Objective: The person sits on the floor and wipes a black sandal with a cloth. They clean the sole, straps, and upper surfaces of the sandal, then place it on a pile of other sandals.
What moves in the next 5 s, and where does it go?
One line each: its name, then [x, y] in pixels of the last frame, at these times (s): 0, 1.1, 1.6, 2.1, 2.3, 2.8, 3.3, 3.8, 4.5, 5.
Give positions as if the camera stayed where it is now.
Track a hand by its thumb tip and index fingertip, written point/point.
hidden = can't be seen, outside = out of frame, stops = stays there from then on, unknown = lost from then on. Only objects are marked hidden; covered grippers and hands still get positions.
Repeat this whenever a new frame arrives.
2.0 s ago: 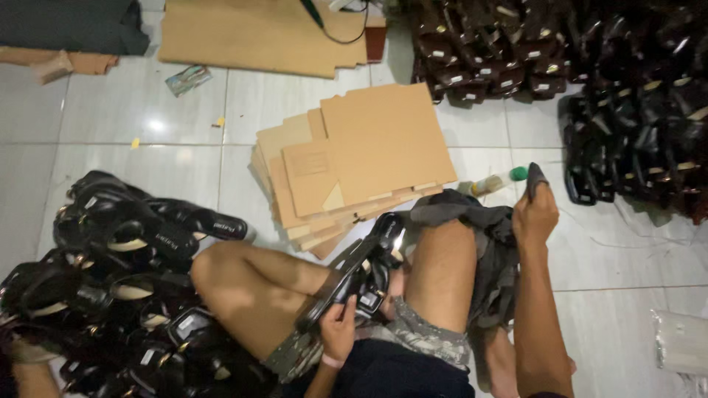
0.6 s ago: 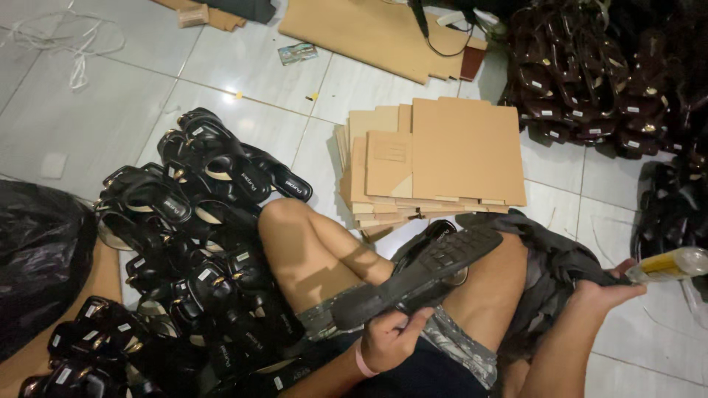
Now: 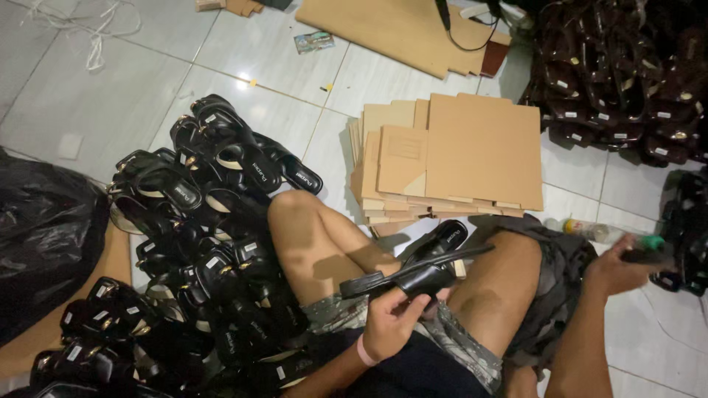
black sandal: [416, 273] [387, 268] [385, 271] [389, 276] [391, 275] [389, 278] [392, 282] [389, 283] [393, 280] [395, 283]
dark gray cloth: [556, 287] [496, 278] [496, 276] [503, 278] [500, 276] [503, 279] [510, 281] [504, 279] stops
left hand: [424, 302]/[431, 286] [392, 293]/[391, 298] [392, 299]/[391, 304] [395, 304]/[392, 313] [398, 304]/[400, 304] [398, 310]/[395, 317] [395, 311]/[394, 316] [395, 311]/[395, 314] [401, 313]/[399, 321] [402, 316]/[406, 314]
right hand: [632, 243]/[672, 250] [418, 301]/[415, 297] [418, 312]/[417, 303] [421, 323]/[426, 316] [429, 315]/[428, 306] [427, 327]/[428, 322] [426, 332]/[430, 326] [427, 333]/[433, 326] [420, 327]/[431, 325] [421, 327]/[433, 326]

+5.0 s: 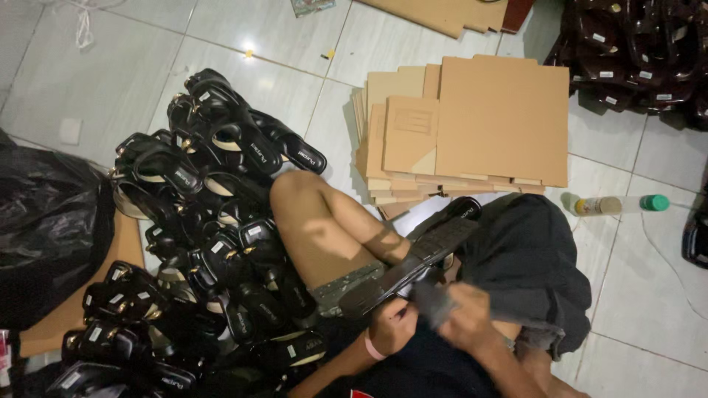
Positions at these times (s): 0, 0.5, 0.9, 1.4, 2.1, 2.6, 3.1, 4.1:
right hand: [434, 313]/[446, 312] [443, 301]/[452, 297] [435, 320]/[448, 315] [441, 309]/[448, 303] [448, 305]/[449, 295] [444, 303]/[450, 297] [446, 302]/[452, 300] [476, 320]/[489, 313]

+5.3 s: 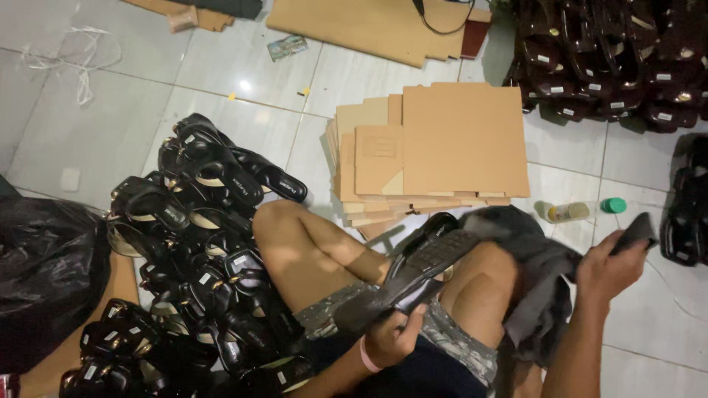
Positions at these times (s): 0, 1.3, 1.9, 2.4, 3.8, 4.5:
black sandal: [407, 282] [462, 293] [446, 296] [455, 297] [456, 298] [461, 305]
dark gray cloth: [540, 276] [545, 273] [557, 261] [553, 267] [531, 298] [528, 302]
clear plastic bottle with green cap: [584, 210] [584, 210] [670, 232] [617, 204] stops
left hand: [421, 309]/[425, 299] [444, 285]/[452, 285] [423, 259]/[455, 273] [444, 261]/[460, 272] [451, 277]/[437, 297] [456, 280]/[440, 299]
right hand: [613, 241]/[622, 239] [606, 202]/[638, 203] [704, 260]/[689, 231] [618, 219]/[652, 221] [451, 345]/[456, 350] [459, 340]/[459, 330]

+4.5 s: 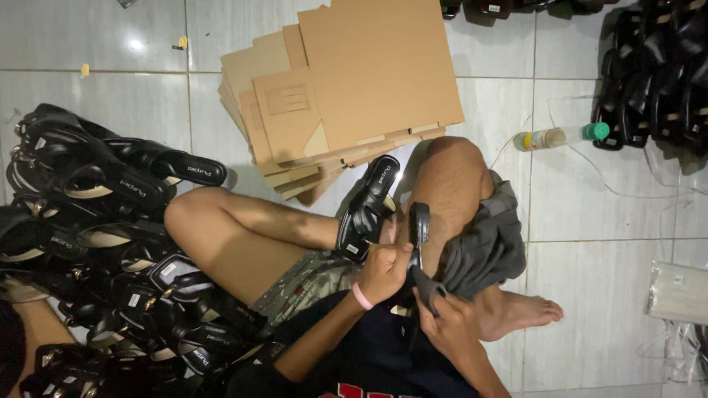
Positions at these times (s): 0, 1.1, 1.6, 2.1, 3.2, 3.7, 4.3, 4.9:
left hand: [409, 244]/[396, 265] [406, 249]/[397, 271] [404, 246]/[400, 268] [415, 252]/[408, 268] [413, 254]/[410, 267] [418, 250]/[405, 271] [412, 280]/[412, 279] [405, 280]/[406, 280]
right hand: [422, 300]/[421, 291] [425, 309]/[424, 299] [425, 307]/[429, 304] [429, 300]/[429, 295] [428, 304]/[428, 300] [430, 305]/[433, 298] [446, 307]/[450, 300] [435, 307]/[442, 301]

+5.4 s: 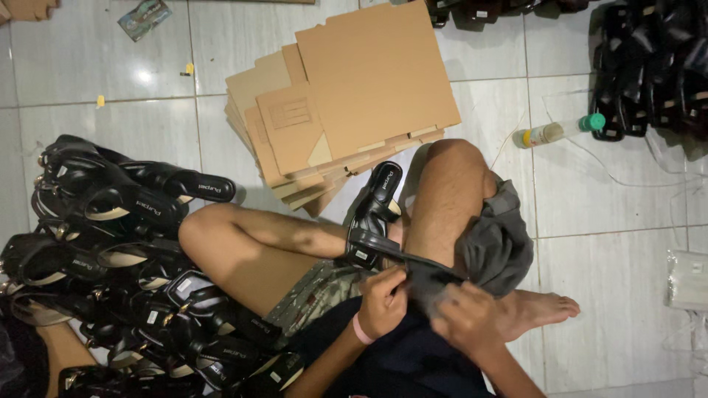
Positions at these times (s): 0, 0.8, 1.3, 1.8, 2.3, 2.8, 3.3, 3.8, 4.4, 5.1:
black sandal: [409, 261] [409, 263] [410, 262] [411, 260] [422, 277] stops
left hand: [403, 280]/[412, 275] [409, 284]/[415, 281] [404, 283]/[410, 280] [412, 281]/[408, 283] [418, 282]/[419, 284] stops
right hand: [436, 309]/[442, 301] [436, 307]/[447, 300] [443, 317]/[450, 305] [461, 318]/[467, 305] [459, 315]/[463, 302] [457, 309]/[458, 296] [457, 310]/[459, 295] [458, 308]/[458, 294] [454, 307]/[456, 294] [435, 304]/[444, 299]

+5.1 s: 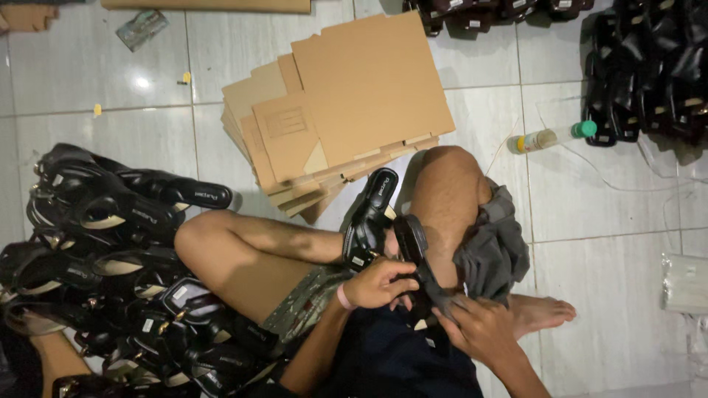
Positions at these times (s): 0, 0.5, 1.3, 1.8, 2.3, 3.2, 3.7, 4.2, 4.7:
black sandal: [421, 280] [420, 280] [424, 282] [437, 275] [442, 276] [438, 274] [431, 270] [438, 271] [439, 272]
dark gray cloth: [490, 249] [492, 248] [493, 251] [515, 241] [504, 243] [516, 232] [510, 235] stops
clear plastic bottle with green cap: [552, 137] [552, 137] [552, 137] [552, 137] [552, 137] [592, 155] [552, 136] stops
left hand: [416, 286]/[421, 284] [415, 285]/[419, 286] [418, 293]/[421, 294] [449, 287]/[440, 284] [436, 298]/[446, 277] [439, 278]/[425, 280] [444, 282]/[426, 275] [446, 298]/[448, 271] [446, 300]/[450, 265]
right hand: [434, 309]/[443, 304] [432, 303]/[436, 294] [467, 315]/[472, 316] [568, 157]/[591, 157] [559, 149]/[580, 148] [643, 177]/[624, 171] [565, 172]/[570, 171] [456, 291]/[460, 285] [467, 298]/[465, 290]

